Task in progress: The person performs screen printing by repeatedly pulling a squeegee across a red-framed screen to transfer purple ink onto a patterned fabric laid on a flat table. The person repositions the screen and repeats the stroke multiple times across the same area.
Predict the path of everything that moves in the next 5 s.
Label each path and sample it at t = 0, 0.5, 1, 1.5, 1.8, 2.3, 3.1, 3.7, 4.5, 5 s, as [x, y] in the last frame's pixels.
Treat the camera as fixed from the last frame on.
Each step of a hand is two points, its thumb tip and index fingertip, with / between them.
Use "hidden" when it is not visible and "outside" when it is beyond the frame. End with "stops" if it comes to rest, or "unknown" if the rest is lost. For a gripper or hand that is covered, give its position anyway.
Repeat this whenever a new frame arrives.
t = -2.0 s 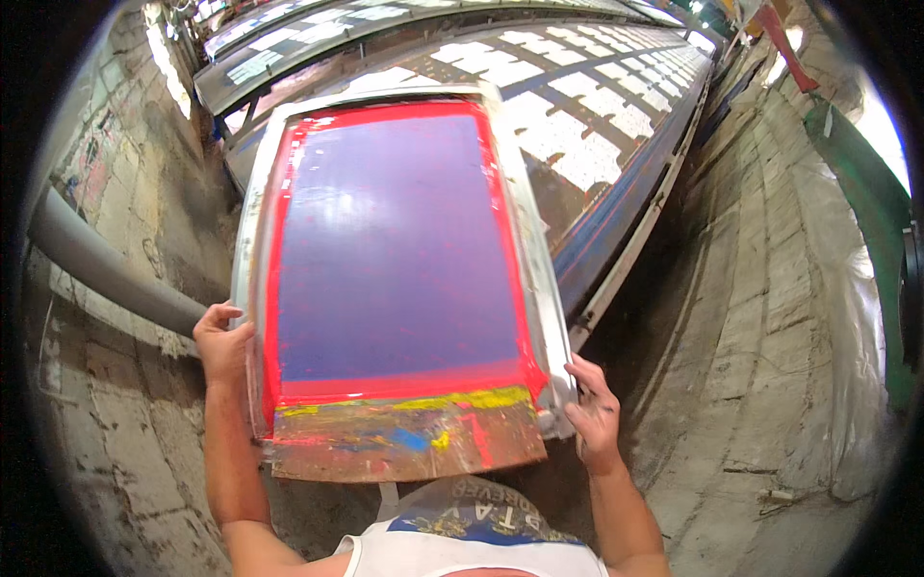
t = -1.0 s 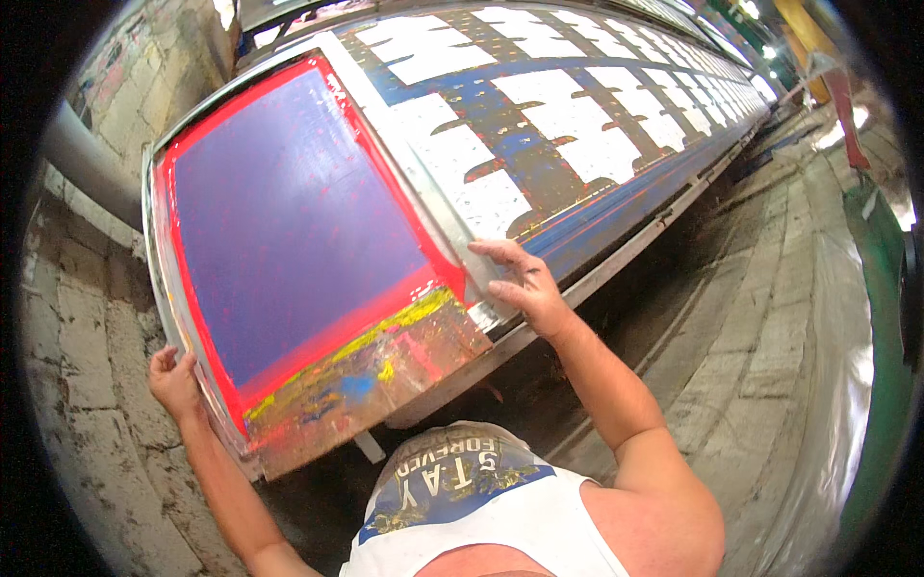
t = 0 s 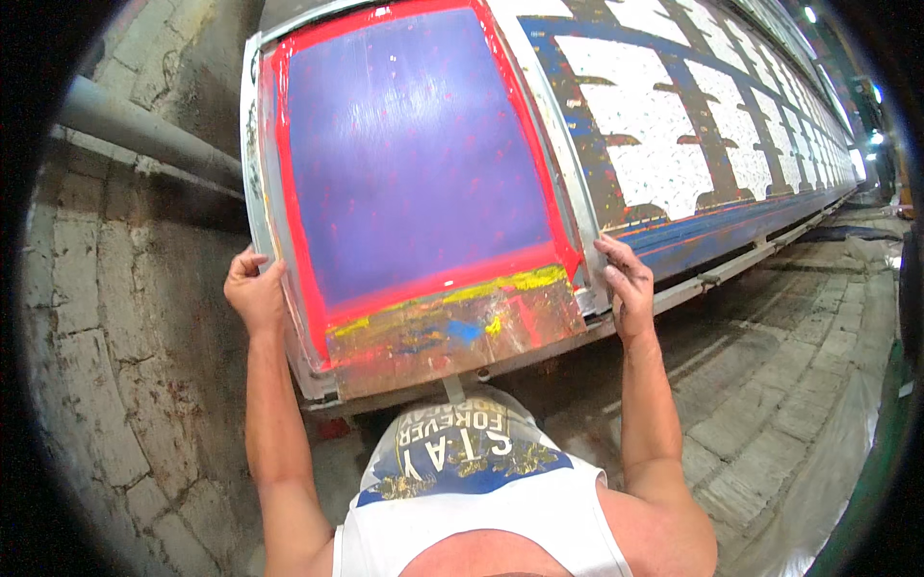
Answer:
metal printing screen with purple mesh and red border: [416, 166] [431, 186] [433, 173] [432, 170] [429, 163] [432, 170] [428, 155] [419, 159] [419, 160] [427, 154]
paint-stained wooden squeegee: [455, 335] [468, 331] [467, 331] [466, 331] [455, 305] [472, 326] [451, 269] [398, 43] [402, 35] [446, 184]
left hand: [277, 260]/[265, 257] [295, 256]/[282, 254] [286, 228]/[267, 214] [293, 198]/[270, 178] [299, 196]/[277, 176] [303, 190]/[290, 171] [287, 199]/[290, 175] [284, 210]/[284, 181] [282, 207]/[282, 179] [285, 186]/[283, 173]
right hand: [605, 274]/[598, 245] [619, 270]/[611, 246] [543, 334]/[532, 301] [516, 356]/[493, 338] [476, 320]/[448, 296] [500, 328]/[471, 314] [461, 276]/[439, 254] [399, 42]/[389, 39] [405, 35]/[394, 33] [452, 192]/[430, 182]

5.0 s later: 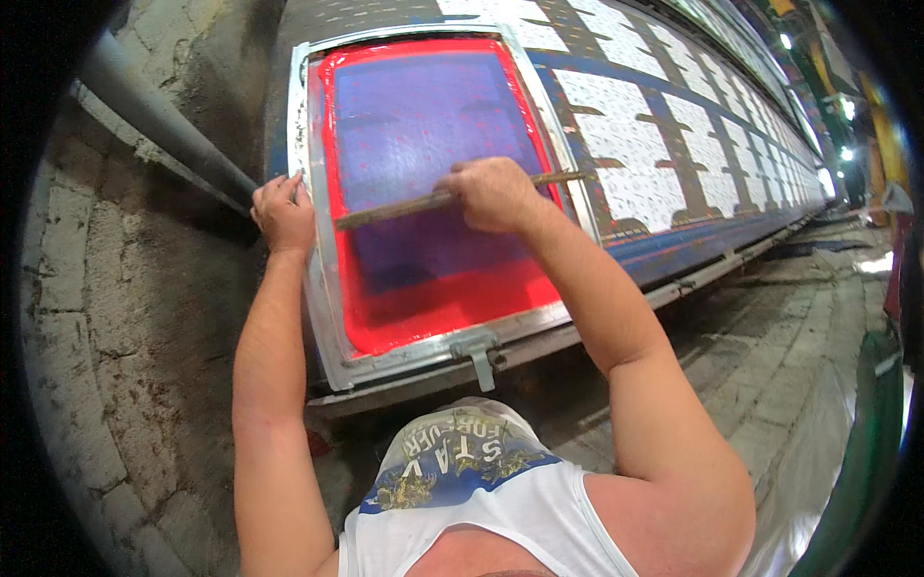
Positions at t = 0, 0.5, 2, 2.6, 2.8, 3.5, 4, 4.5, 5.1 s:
metal printing screen with purple mesh and red border: [436, 170] [440, 168] [476, 155] [617, 158] [634, 166] [635, 170] [617, 168] [631, 166] [629, 171]
paint-stained wooden squeegee: [462, 195] [485, 318] [496, 324] [640, 278] [653, 277] [654, 274] [667, 269] [671, 251] [677, 263]
left hand: [299, 186]/[298, 174] [314, 206]/[299, 189] [292, 215]/[281, 203] [495, 186]/[487, 179] [522, 191]/[516, 185] [529, 194]/[524, 191] [549, 192]/[522, 163] [556, 193]/[547, 171] [549, 186]/[547, 167]
right hand: [468, 203]/[448, 192] [484, 334]/[464, 311] [613, 242]/[609, 222] [694, 222]/[688, 214] [702, 228]/[697, 218] [702, 230]/[698, 219] [688, 285]/[684, 270] [687, 260]/[672, 243] [686, 266]/[677, 249]

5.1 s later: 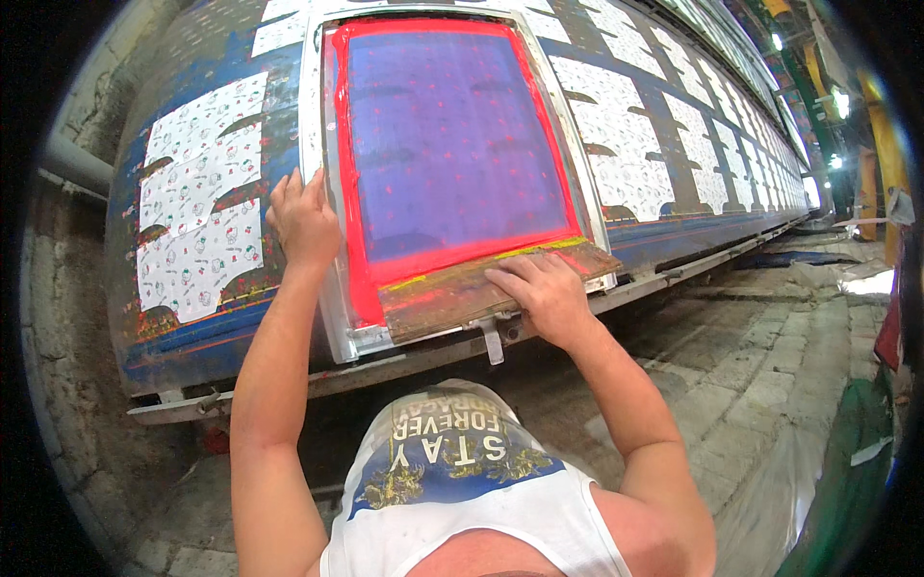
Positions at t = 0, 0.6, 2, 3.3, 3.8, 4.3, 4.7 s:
metal printing screen with purple mesh and red border: [450, 156] [445, 147] [448, 149] [462, 140] [463, 137] [527, 122] [606, 136]
paint-stained wooden squeegee: [498, 290] [450, 82] [472, 166] [479, 300] [489, 303] [550, 273] [628, 261]
left hand: [318, 192]/[319, 169] [312, 209]/[313, 174] [307, 197]/[310, 170] [293, 205]/[284, 180] [292, 215]/[283, 194] [345, 174]/[337, 161] [488, 165]/[481, 158]
right hand: [520, 294]/[495, 269] [454, 82]/[444, 78] [487, 172]/[460, 157] [593, 232]/[597, 202] [598, 233]/[596, 213] [636, 208]/[633, 191] [678, 212]/[674, 201]

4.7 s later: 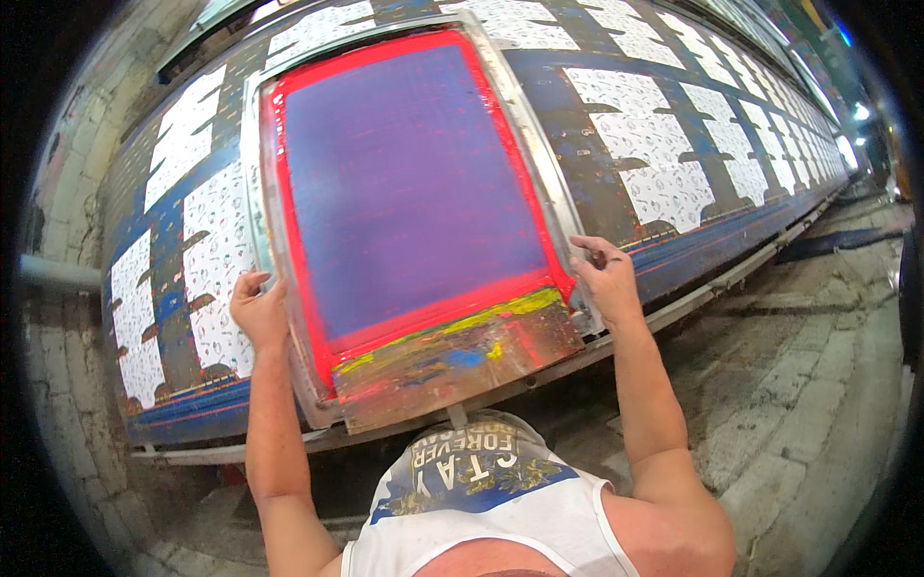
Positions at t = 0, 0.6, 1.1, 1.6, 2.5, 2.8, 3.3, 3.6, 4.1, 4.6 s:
metal printing screen with purple mesh and red border: [404, 195] [471, 207] [459, 203] [460, 194] [454, 189] [454, 192] [446, 186] [440, 190] [439, 202] [449, 193]
paint-stained wooden squeegee: [459, 362] [507, 345] [509, 343] [503, 325] [499, 291] [456, 161] [419, 55] [424, 53] [448, 131] [512, 316]
left hand: [280, 282]/[267, 279] [327, 265]/[311, 266] [330, 265]/[317, 249] [345, 263]/[332, 245] [345, 272]/[335, 248] [340, 279]/[332, 254] [343, 284]/[335, 256] [346, 283]/[337, 255] [347, 274]/[338, 250] [353, 261]/[343, 241]
right hand: [572, 263]/[572, 243] [617, 258]/[614, 241] [543, 369]/[525, 350] [520, 332]/[496, 317] [518, 298]/[483, 279] [466, 167]/[438, 156] [419, 60]/[405, 54] [426, 55]/[408, 49] [465, 131]/[433, 132] [535, 324]/[499, 310]

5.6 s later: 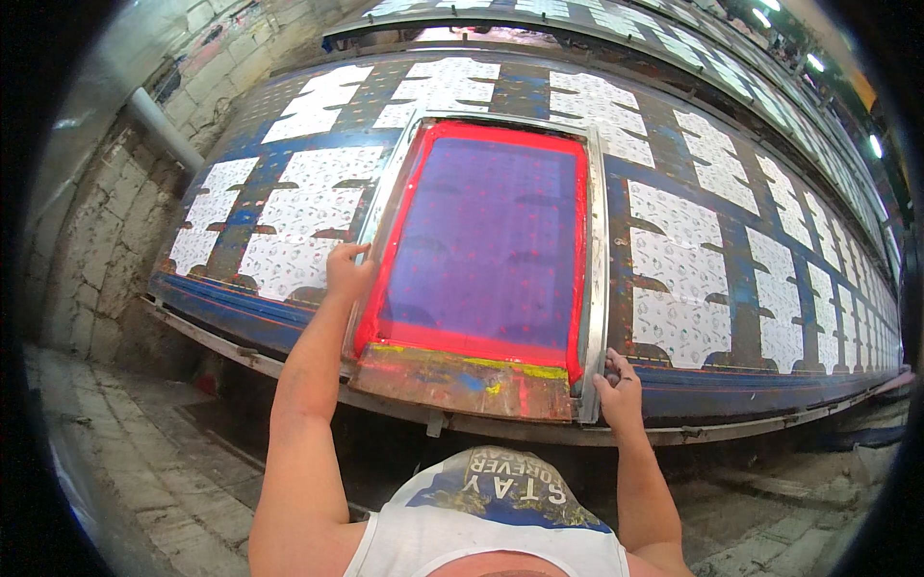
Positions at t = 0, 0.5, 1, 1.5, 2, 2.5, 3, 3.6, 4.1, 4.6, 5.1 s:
metal printing screen with purple mesh and red border: [484, 252] [492, 250] [533, 239] [637, 277] [658, 281] [664, 292] [663, 288] [667, 293] [665, 296] [667, 286] [664, 282]
paint-stained wooden squeegee: [465, 385] [466, 394] [517, 386] [649, 408] [667, 407] [681, 404] [692, 391] [692, 404] [696, 402] [692, 366] [679, 210]
left hand: [367, 260]/[366, 246] [363, 268]/[362, 253] [384, 247]/[378, 235] [531, 285]/[524, 273] [568, 295]/[564, 286] [571, 296]/[565, 283] [584, 276]/[584, 251] [590, 267]/[593, 254] [584, 283]/[585, 257] stops
right hand: [595, 376]/[609, 350] [602, 375]/[609, 357] [645, 354]/[652, 339] [734, 374]/[735, 364] [745, 380]/[747, 368] [700, 427]/[701, 407] [710, 408]/[705, 389] [706, 413]/[694, 392] [698, 411]/[694, 394] [698, 374]/[689, 354] [683, 214]/[673, 205]

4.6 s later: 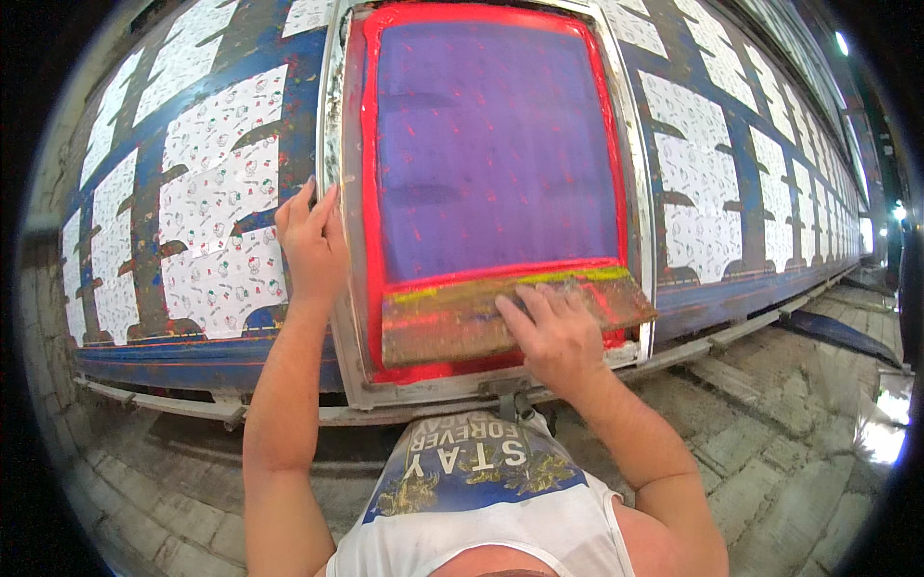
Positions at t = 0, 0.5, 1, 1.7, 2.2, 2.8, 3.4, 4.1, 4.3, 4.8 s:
metal printing screen with purple mesh and red border: [494, 173] [489, 166] [485, 165] [497, 186] [504, 186] [504, 186] [504, 178] [512, 169] [543, 154] [667, 181]
paint-stained wooden squeegee: [514, 316] [497, 58] [498, 2] [522, 186] [522, 350] [534, 370] [503, 356] [514, 360] [548, 345] [674, 323]
left hand: [330, 211]/[333, 185] [330, 219]/[333, 191] [331, 221]/[333, 192] [331, 203]/[333, 177] outside outside [298, 241]/[283, 233] [302, 251]/[287, 246] [321, 234]/[305, 237] [537, 220]/[532, 224]
right hand: [527, 325]/[506, 298] [503, 63]/[487, 53] [509, 6]/outside [533, 197]/[509, 181] [531, 352]/[512, 334] [557, 392]/[527, 379] [633, 324]/[635, 289] [654, 322]/[656, 292] [674, 306]/[677, 279] [733, 293]/[734, 277]

